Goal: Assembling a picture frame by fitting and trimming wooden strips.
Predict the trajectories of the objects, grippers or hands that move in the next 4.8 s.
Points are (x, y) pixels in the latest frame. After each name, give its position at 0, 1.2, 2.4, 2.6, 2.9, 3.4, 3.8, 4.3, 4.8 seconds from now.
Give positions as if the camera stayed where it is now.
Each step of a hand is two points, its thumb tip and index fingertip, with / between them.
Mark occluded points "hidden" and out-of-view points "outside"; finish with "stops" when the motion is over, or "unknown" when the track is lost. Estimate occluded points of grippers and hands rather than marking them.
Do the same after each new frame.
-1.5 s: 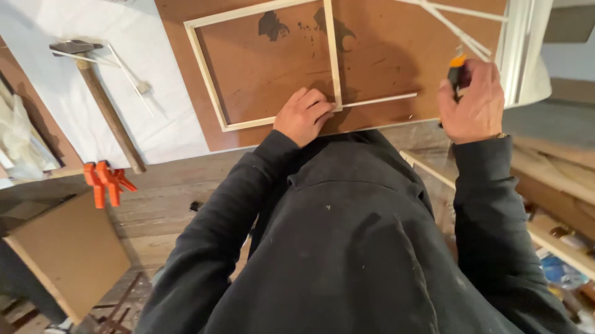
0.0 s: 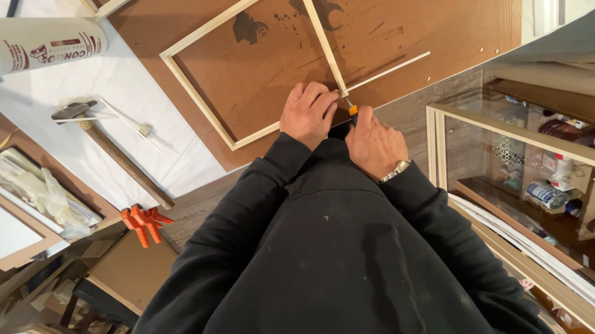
orange and black utility knife: (353, 112) (351, 114) (428, 32) (408, 49) (390, 67) (438, 80) (394, 128) (379, 128) (379, 129)
thin white strip: (342, 92) (339, 92) (284, 117) (284, 116) (281, 119) (314, 127) (318, 138) stops
short white strip offcut: hidden hidden (401, 44) (403, 44) (400, 53) (426, 44) stops
left hand: (333, 104)/(336, 95) (333, 99)/(335, 94) (335, 101)/(335, 94) (334, 100)/(335, 94) (332, 101)/(332, 94) (361, 124)/(371, 113) stops
right hand: (353, 127)/(366, 119) (351, 129)/(364, 122) (408, 52)/(423, 36) (395, 63)/(413, 49) (378, 80)/(395, 67) (426, 91)/(436, 88) (390, 140)/(404, 131) (380, 143)/(390, 130) (380, 143)/(391, 132)

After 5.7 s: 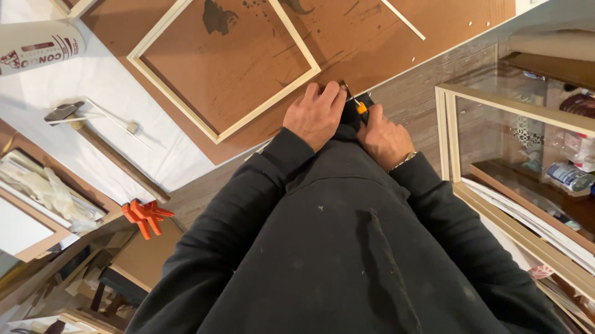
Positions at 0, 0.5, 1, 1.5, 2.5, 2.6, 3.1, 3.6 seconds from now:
orange and black utility knife: (363, 111) (383, 117) (445, 8) (479, 11) stops
thin white strip: (294, 125) (300, 124) (303, 115) (313, 100) (291, 103) (291, 103) (290, 105) (282, 113)
left hand: (334, 105)/(338, 86) (339, 105)/(347, 82) (344, 95)/(345, 80) (323, 98)/(314, 79) (242, 146)/(236, 134) (243, 146)/(237, 134) (242, 145)/(242, 140) (239, 145)/(240, 140)
right hand: (363, 124)/(377, 115) (381, 133)/(396, 122) (440, 35)/outside (373, 62)/(373, 62) (351, 62)/(350, 67) (351, 63)/(350, 68) (344, 69)/(347, 72) (332, 94)/(330, 77)

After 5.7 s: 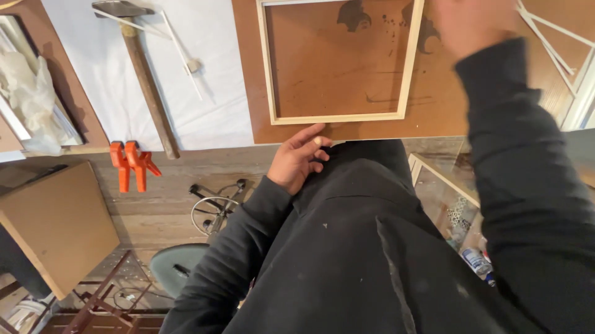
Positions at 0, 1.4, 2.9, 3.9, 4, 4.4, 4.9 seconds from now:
thin white strip: hidden (396, 107) (373, 110) (385, 110) (385, 110) (389, 110) (402, 107)
left hand: (316, 141)/(323, 128) (274, 129)/(268, 102) (275, 122)/(280, 116) (288, 121)/(289, 117) (298, 121)/(297, 118) (371, 118)/(369, 112) (400, 115)/(402, 109)

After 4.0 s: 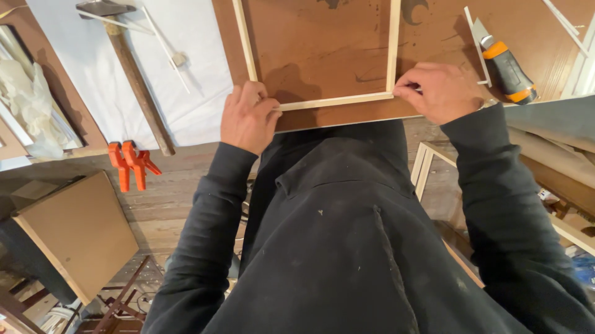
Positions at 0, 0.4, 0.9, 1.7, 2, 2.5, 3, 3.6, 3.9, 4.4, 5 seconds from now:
orange and black utility knife: (504, 65) (504, 65) (504, 65) (485, 76) (397, 116) (394, 113) (394, 111) (391, 111) (391, 114) (426, 87) (510, 66)
thin white strip: (367, 96) (372, 95) (386, 91) (382, 90) (382, 90) (383, 88) (381, 90) (382, 87) (332, 94) (331, 97) (346, 104)
short white strip offcut: hidden hidden hidden hidden hidden hidden hidden hidden (436, 87) (450, 85) (569, 49)
left hand: (277, 113)/(276, 109) (353, 104)/(350, 98) (384, 99)/(385, 93) (382, 97)/(381, 94) (383, 97)/(381, 93) (376, 97)/(386, 83) (376, 95)/(386, 86) (376, 94)/(385, 85) (379, 92)/(386, 86) (381, 94)/(384, 87) (396, 93)/(395, 94)
right hand: (397, 92)/(402, 87) (397, 92)/(403, 88) (449, 72)/(457, 63) (466, 90)/(495, 70) (387, 129)/(406, 114) (382, 136)/(401, 108) (384, 130)/(401, 108) (381, 131)/(397, 114) (379, 133)/(393, 121) (416, 91)/(430, 85) (484, 77)/(512, 69)

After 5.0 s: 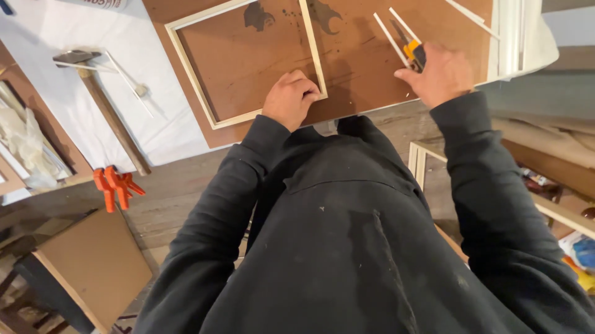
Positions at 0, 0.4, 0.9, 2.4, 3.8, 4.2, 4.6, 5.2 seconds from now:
orange and black utility knife: (416, 54) (448, 31) (390, 130) (368, 132) (400, 122) (446, 56) stops
thin white strip: (270, 110) (310, 126) (312, 127) (313, 130) (314, 129) (314, 130) (326, 126) (261, 106)
short white strip offcut: (411, 32) (436, 33) stops
left hand: (314, 95)/(314, 96) (359, 107)/(358, 104) (349, 115)/(360, 105) (347, 117)/(361, 106) (350, 117)/(361, 101) (360, 115)/(362, 99) (323, 127)/(323, 114) (199, 145)/(189, 123)
right hand: (399, 68)/(425, 56) (433, 52)/(454, 42) (389, 142)/(400, 133) (371, 144)/(380, 136) (399, 133)/(413, 120) (407, 92)/(417, 76) (371, 107)/(373, 105) (313, 85)/(320, 85)

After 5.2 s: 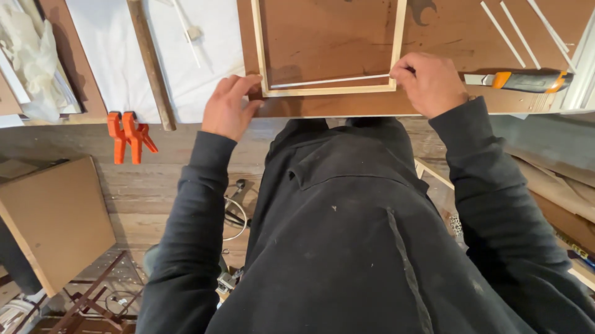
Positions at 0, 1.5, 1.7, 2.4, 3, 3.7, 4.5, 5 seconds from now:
left hand: (258, 105)/(257, 79) (267, 86)/(266, 82) (298, 84)/(296, 79) (320, 85)/(320, 81) (321, 86)/(322, 80) (319, 87)/(325, 80) (322, 88)/(322, 83) (323, 73)/(317, 68)
right hand: (395, 71)/(399, 73) (378, 79)/(380, 76) (379, 79)/(382, 76) (385, 84)/(390, 70) (381, 75)/(386, 70) (364, 74)/(362, 74) (364, 74)/(362, 75) (355, 84)/(359, 83)

